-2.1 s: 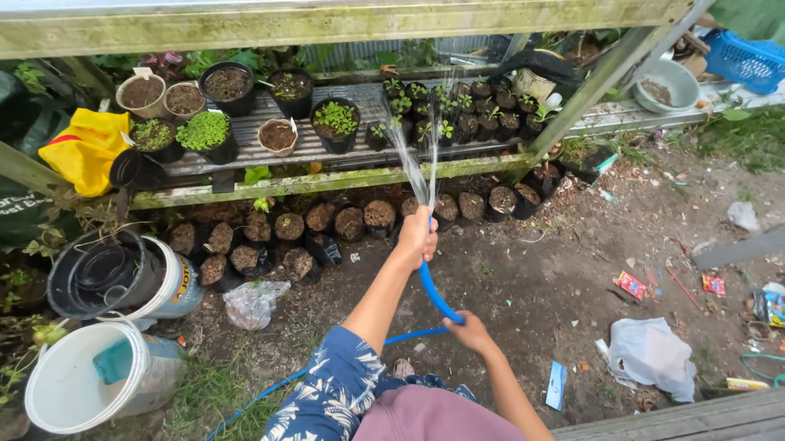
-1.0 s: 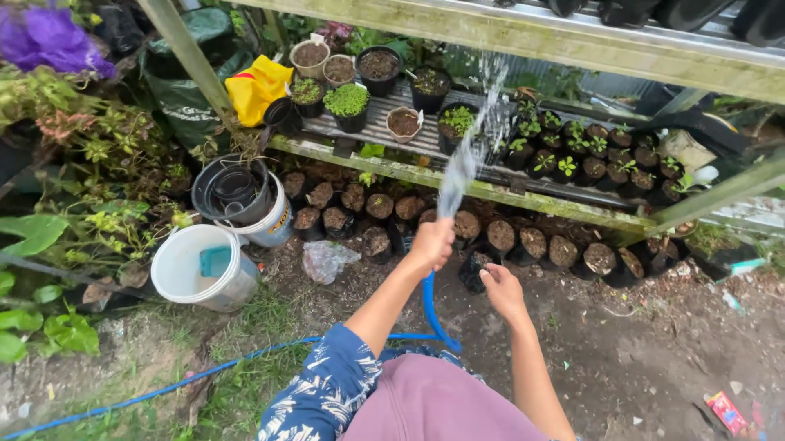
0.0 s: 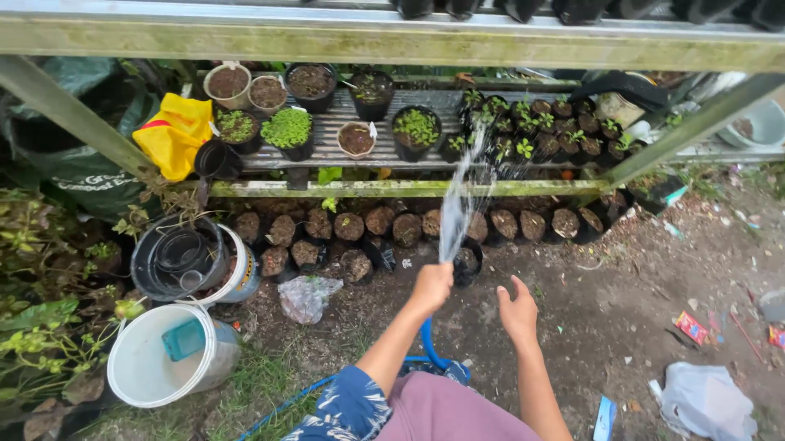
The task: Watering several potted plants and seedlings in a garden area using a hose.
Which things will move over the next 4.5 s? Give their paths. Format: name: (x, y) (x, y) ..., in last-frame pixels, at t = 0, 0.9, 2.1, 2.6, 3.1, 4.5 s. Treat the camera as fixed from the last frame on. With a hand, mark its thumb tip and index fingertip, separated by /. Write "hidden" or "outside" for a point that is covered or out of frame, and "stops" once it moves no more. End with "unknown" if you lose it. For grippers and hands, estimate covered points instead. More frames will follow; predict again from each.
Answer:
blue garden hose: (427, 339) (362, 239) (450, 257) (327, 355) (307, 365) (288, 352)
left hand: (445, 260)/(446, 282) (364, 111)/(371, 141) (423, 178)/(435, 201) (227, 324)/(247, 330) (218, 378)/(225, 380) (217, 377)/(220, 379)
right hand: (501, 287)/(515, 276) (463, 267)/(472, 257) (427, 293)/(433, 284) (388, 366)/(401, 363) (357, 352)/(370, 349) (325, 331)/(338, 327)

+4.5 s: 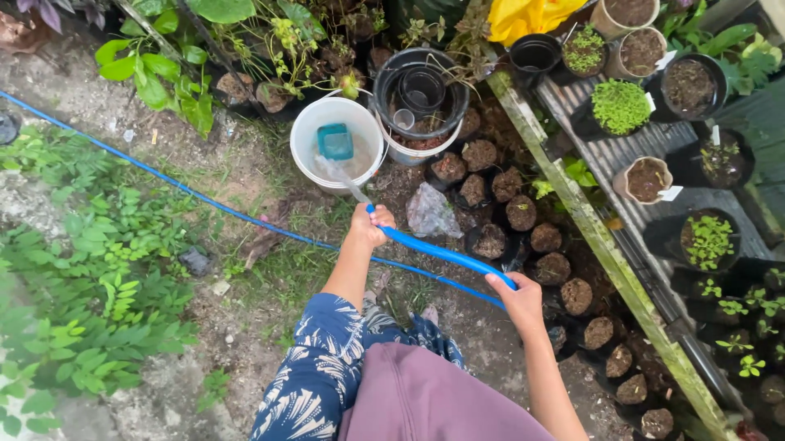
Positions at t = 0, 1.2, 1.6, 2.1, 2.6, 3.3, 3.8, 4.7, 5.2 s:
blue garden hose: (439, 252) (405, 236) (406, 240) (409, 208) (461, 156) (429, 117) (471, 183) (472, 170) (509, 164)
left hand: (372, 202)/(376, 208) (356, 199)/(351, 200) (352, 194)/(353, 198) (353, 155)/(358, 158) (455, 179)/(446, 166) (426, 145)/(424, 116) (430, 235)/(425, 222) (430, 225)/(432, 221) (460, 95)/(470, 112)
right hand: (490, 279)/(496, 285) (452, 248)/(463, 249) (452, 257)/(463, 260) (458, 256)/(462, 273) (457, 203)/(456, 214) (404, 199)/(405, 198) (454, 191)/(449, 196) (470, 160)/(463, 162) (505, 226)/(498, 224)

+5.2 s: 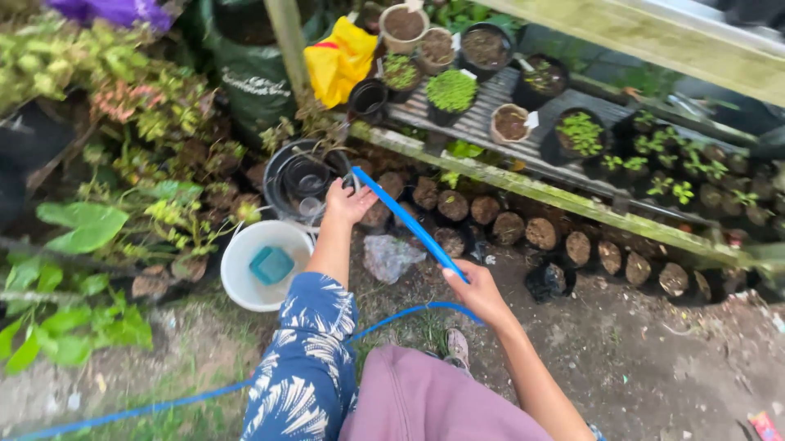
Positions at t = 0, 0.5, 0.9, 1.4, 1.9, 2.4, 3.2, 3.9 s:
blue garden hose: (411, 223) (440, 219) (535, 222) (663, 286) (691, 324) (699, 326) (657, 380) outside
left hand: (340, 182)/(359, 186) (384, 105)/(404, 125) (471, 111)/(474, 135) (657, 177)/(653, 200) (751, 232)/(740, 255) (759, 229)/(751, 257) (696, 284)/(685, 304) outside
right hand: (445, 274)/(439, 274) (485, 298)/(483, 288) (602, 289)/(605, 278) (728, 343)/(743, 335) (727, 358)/(729, 360) (727, 357)/(722, 357) (759, 438)/(752, 434) outside

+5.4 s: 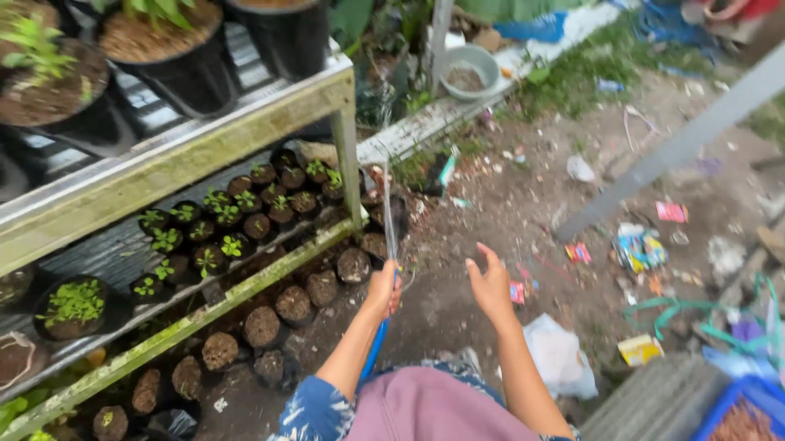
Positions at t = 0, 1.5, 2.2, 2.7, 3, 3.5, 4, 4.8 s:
blue garden hose: (377, 344) (385, 341) (387, 341) (387, 343) (387, 344) (386, 342) (379, 352) (345, 423)
left hand: (394, 260)/(393, 283) (402, 265)/(400, 287) (404, 266)/(402, 288) (403, 266)/(402, 288) (403, 268)/(401, 291) (403, 268)/(400, 290) (391, 280)/(390, 301) (377, 282)/(387, 301)
right hand: (469, 260)/(481, 242) (491, 246)/(502, 228) (490, 244)/(499, 227) (491, 246)/(500, 228) (491, 245)/(500, 228) (491, 245)/(500, 228) (490, 248)/(497, 230) (478, 244)/(481, 227)

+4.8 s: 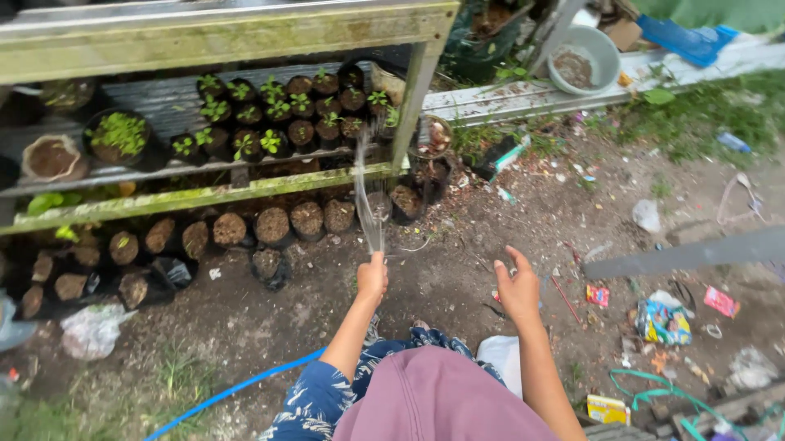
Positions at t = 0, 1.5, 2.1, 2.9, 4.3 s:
blue garden hose: (294, 364) (311, 379) (233, 381) (135, 360) (168, 388)
left hand: (381, 251)/(382, 274) (259, 316)/(281, 333) (164, 319)/(188, 337) (89, 242)/(115, 277) (124, 317)/(149, 339)
right hand: (496, 263)/(508, 247) (436, 245)/(435, 228) (368, 262)/(370, 242) (304, 305)/(317, 264) (293, 303)/(304, 261)

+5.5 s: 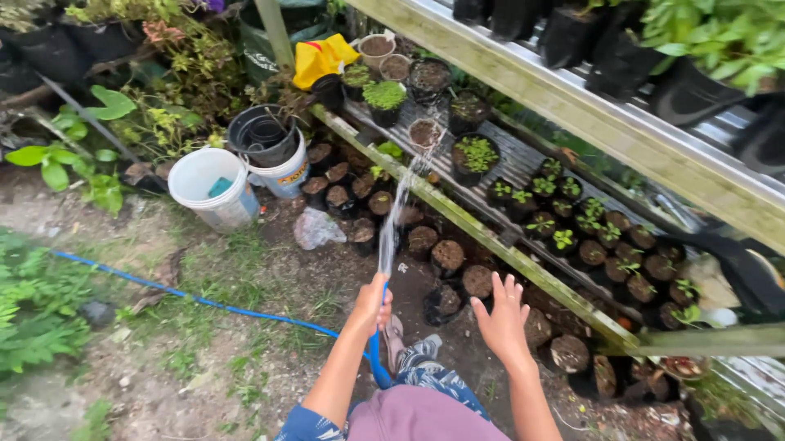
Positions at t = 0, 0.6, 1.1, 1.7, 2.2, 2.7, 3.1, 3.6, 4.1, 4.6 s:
blue garden hose: (374, 353) (272, 270) (309, 174) (308, 152) (312, 134) (318, 136) (319, 135) (328, 144) stops
narrow-leaved plant in black polybag: (472, 10) (472, 10) (472, 10) (472, 10) (472, 10) (472, 10) (482, 11) (500, 28) outside outside
left hand: (386, 272)/(384, 298) (301, 177)/(296, 200) (320, 119)/(316, 141) (344, 108)/(334, 123) (350, 96)/(340, 111) (359, 102)/(346, 116) (365, 103)/(351, 116) (371, 107)/(358, 122) (369, 114)/(356, 128) (369, 115)/(356, 129)
right hand: (472, 301)/(497, 273) (396, 188)/(413, 165) (380, 96)/(388, 79) outside outside outside (466, 11)/outside (501, 29)/(515, 22) outside outside

